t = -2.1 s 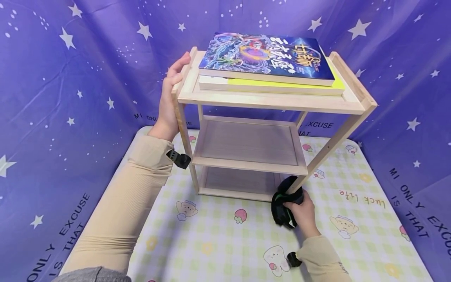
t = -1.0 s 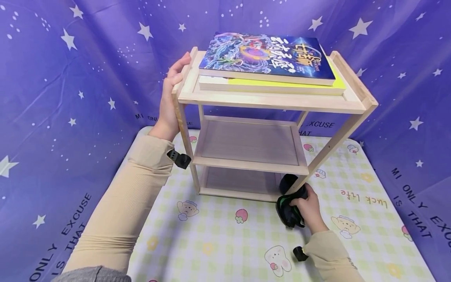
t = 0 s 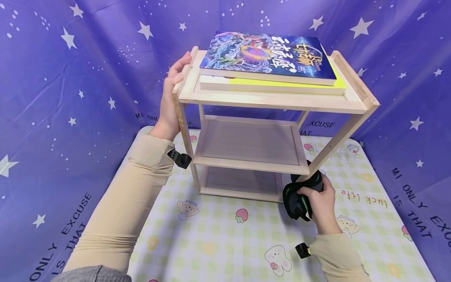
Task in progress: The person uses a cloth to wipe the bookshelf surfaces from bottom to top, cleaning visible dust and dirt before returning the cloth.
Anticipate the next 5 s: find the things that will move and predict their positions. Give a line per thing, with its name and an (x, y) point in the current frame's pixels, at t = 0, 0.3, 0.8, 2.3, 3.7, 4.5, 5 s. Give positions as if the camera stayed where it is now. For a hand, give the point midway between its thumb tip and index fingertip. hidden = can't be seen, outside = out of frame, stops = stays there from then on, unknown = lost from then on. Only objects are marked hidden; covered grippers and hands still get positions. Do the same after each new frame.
dark gray and green cloth: (299, 197) (304, 190) (308, 193) (277, 203) (227, 144) (193, 134) (188, 134)
right hand: (310, 182) (315, 178) (323, 184) (293, 194) (243, 131) (204, 113) (195, 115)

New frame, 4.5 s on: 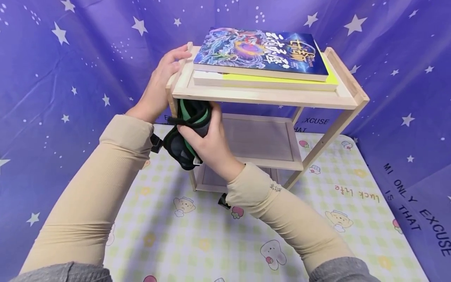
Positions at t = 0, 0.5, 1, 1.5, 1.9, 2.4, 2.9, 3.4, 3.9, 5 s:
dark gray and green cloth: (187, 131) (182, 131) (184, 138) (189, 145) (191, 144) (192, 146) (191, 144) (190, 135) (195, 131) (178, 137)
right hand: (198, 110) (190, 111) (191, 126) (194, 133) (198, 127) (192, 129) (193, 126) (191, 114) (198, 102) (181, 111)

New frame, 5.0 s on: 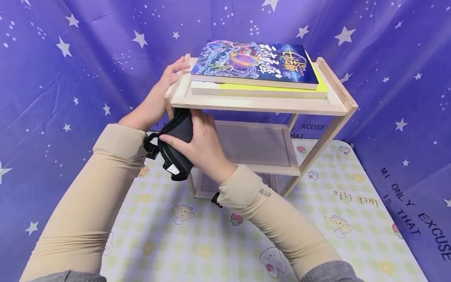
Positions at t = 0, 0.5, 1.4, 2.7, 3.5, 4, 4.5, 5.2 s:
dark gray and green cloth: (177, 143) (175, 145) (181, 160) (187, 169) (192, 194) (194, 195) (190, 191) (185, 190)
right hand: (180, 118) (181, 121) (186, 144) (191, 164) (198, 185) (206, 182) (202, 172) (192, 170)

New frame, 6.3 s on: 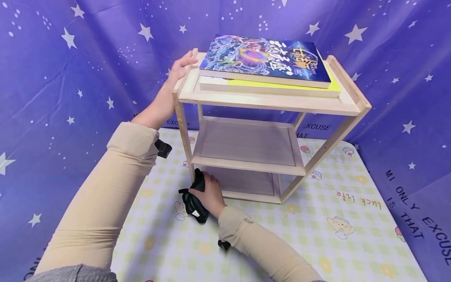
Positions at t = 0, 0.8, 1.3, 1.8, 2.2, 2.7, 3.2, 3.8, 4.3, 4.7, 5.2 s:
dark gray and green cloth: (195, 197) (200, 184) (199, 180) (199, 183) (199, 185) (197, 198) (188, 196) (186, 190) (182, 178) stops
right hand: (201, 182) (204, 168) (203, 175) (204, 172) (202, 174) (198, 177) (198, 187) (198, 181) (199, 167) stops

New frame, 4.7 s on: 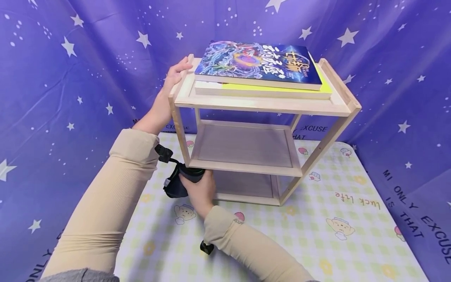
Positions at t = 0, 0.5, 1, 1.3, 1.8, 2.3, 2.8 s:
dark gray and green cloth: (180, 180) (184, 181) (186, 189) (186, 191) (189, 196) (194, 199) (215, 204)
right hand: (196, 168) (196, 171) (198, 179) (198, 183) (200, 186) (205, 187) (228, 190)

